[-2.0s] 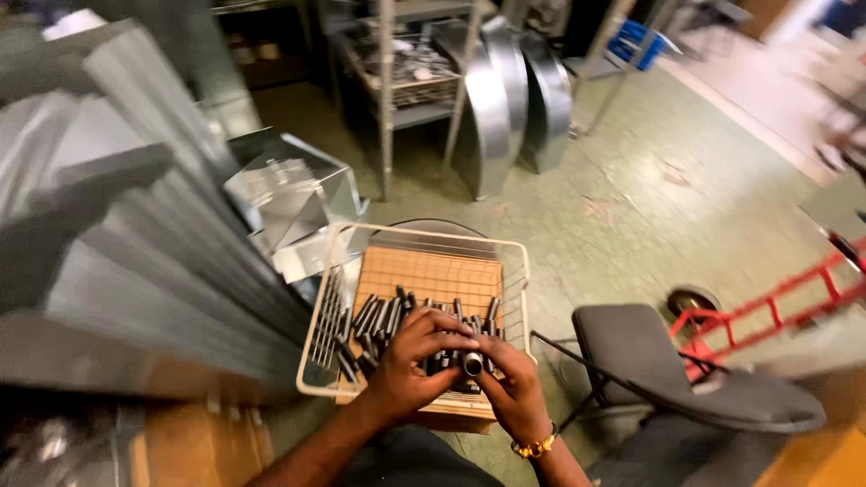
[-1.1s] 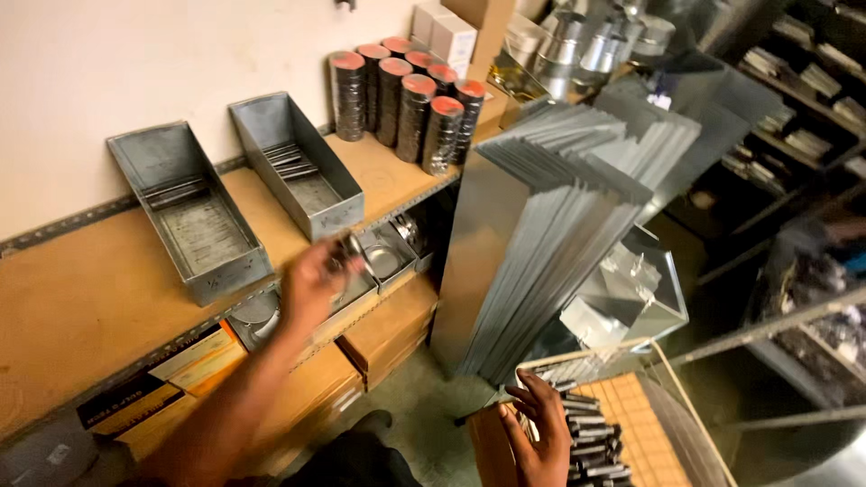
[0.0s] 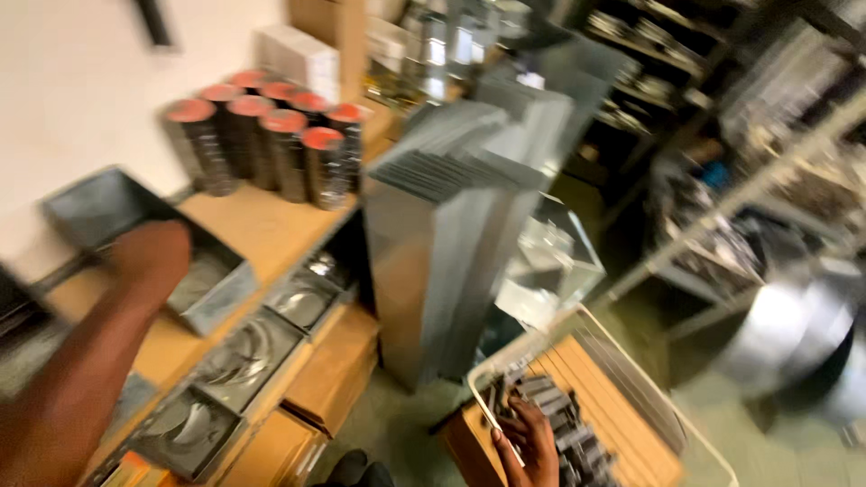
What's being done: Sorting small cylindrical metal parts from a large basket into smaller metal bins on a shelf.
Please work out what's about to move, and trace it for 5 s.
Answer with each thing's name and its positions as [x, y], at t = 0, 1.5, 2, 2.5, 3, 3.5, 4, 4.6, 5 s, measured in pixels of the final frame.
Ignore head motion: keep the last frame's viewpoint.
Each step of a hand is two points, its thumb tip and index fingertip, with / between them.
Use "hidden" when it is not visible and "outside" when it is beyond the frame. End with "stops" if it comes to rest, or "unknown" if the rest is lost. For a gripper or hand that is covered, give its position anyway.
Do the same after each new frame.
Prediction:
short black threaded pipe: hidden hidden hidden outside outside outside [234, 359] [146, 242] hidden
left hand: [170, 248]/[173, 257] [527, 449]/[530, 427] unknown
right hand: [495, 434]/[511, 405] outside outside outside outside outside [359, 427]/[378, 375] [326, 371]/[343, 331] [367, 384]/[387, 346]

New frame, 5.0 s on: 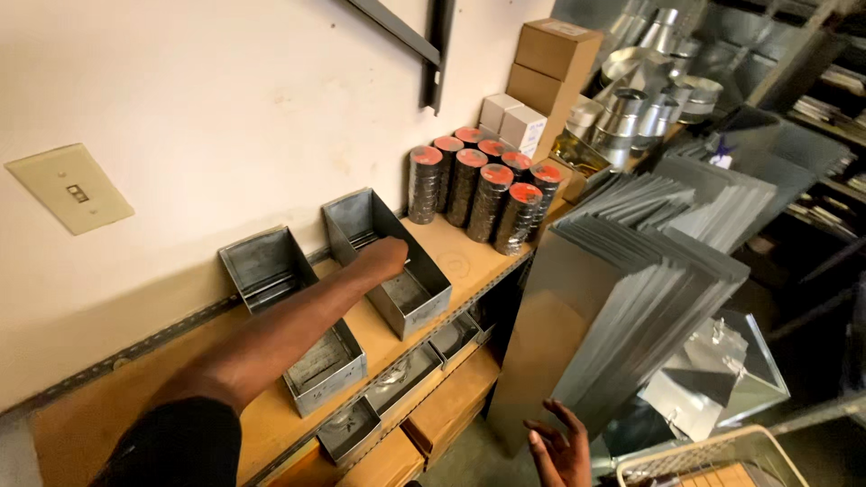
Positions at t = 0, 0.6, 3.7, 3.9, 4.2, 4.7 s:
left hand: [397, 265]/[399, 267] [418, 296]/[405, 286] unknown
right hand: [533, 438]/[555, 407] outside outside outside outside outside

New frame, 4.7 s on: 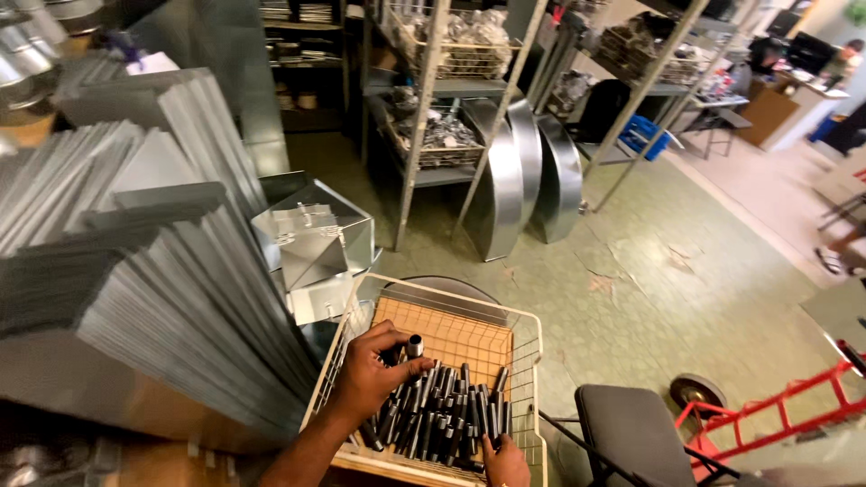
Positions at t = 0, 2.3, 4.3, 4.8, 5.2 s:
left hand: [432, 363]/[418, 352] outside unknown

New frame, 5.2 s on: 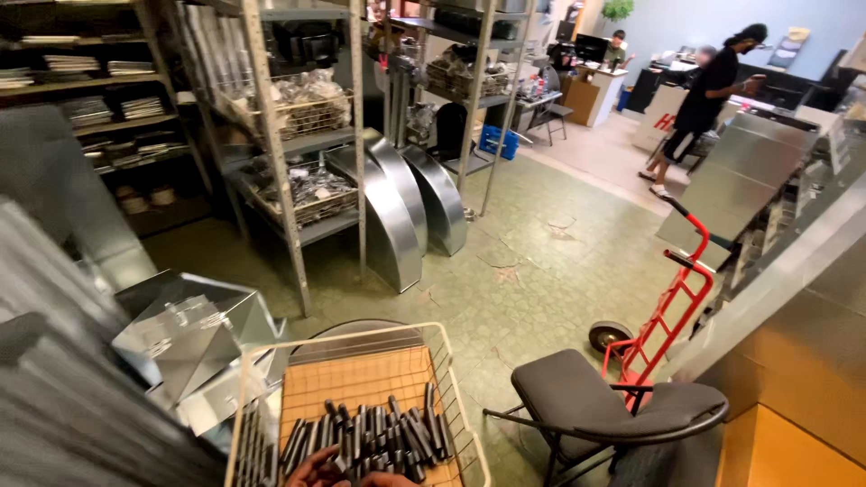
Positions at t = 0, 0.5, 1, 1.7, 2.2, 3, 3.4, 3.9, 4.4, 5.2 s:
short black threaded pipe: [341, 469] outside outside hidden hidden hidden hidden hidden hidden hidden
left hand: [338, 476]/[341, 446] outside outside unknown

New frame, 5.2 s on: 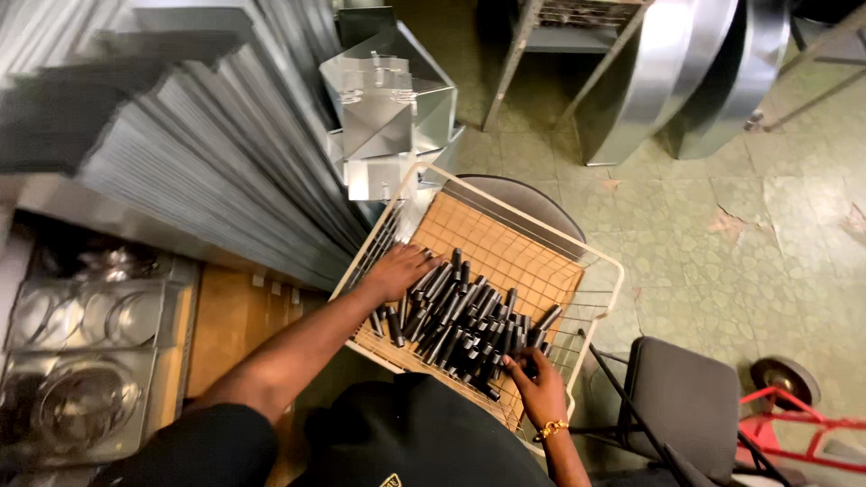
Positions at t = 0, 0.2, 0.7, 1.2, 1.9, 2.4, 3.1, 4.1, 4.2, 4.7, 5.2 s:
short black threaded pipe: hidden [478, 339] [263, 381] outside outside hidden hidden hidden hidden hidden hidden
short black threaded pipe: hidden hidden hidden hidden hidden hidden hidden hidden hidden [425, 284] [462, 308]
left hand: [399, 282]/[446, 254] [432, 330]/[438, 255] [215, 478]/[150, 398] outside outside outside [233, 458]/[204, 469] [385, 299]/[428, 268] [387, 291]/[431, 266] [396, 287]/[439, 261] [444, 338]/[476, 277]
right hand: [504, 358]/[511, 361] [470, 345]/[469, 330] [271, 413]/[260, 388] outside [101, 486]/[81, 459] [161, 462]/[147, 432] [354, 427]/[360, 394] [489, 385]/[502, 383] [489, 383]/[502, 381] [489, 380]/[499, 385] [489, 362]/[498, 338]

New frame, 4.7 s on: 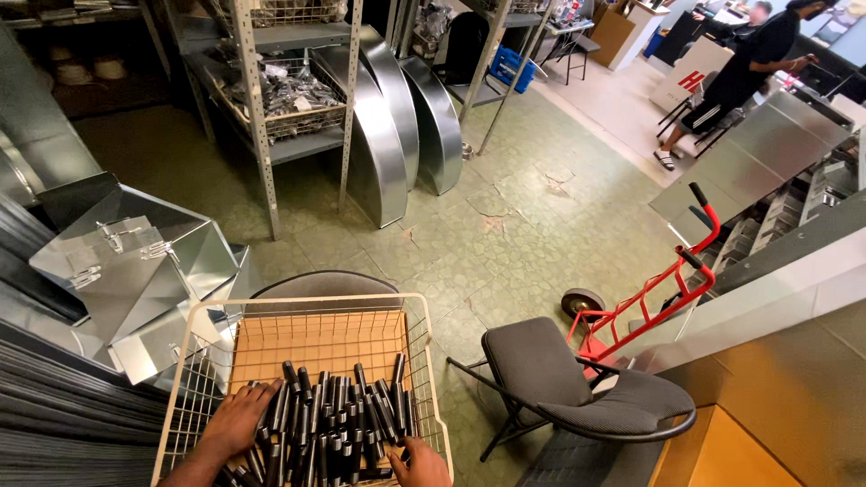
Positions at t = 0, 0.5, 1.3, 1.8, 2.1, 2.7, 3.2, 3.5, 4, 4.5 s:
short black threaded pipe: [279, 406] [316, 399] [347, 486] outside hidden hidden hidden hidden hidden hidden
left hand: [247, 430]/[281, 375] [314, 440]/[312, 364] outside/[331, 463] outside unknown
right hand: [386, 451]/[398, 449] [363, 430]/[362, 404] [348, 478]/[327, 449] outside outside outside outside outside outside/[355, 468] [416, 420]/[415, 402]

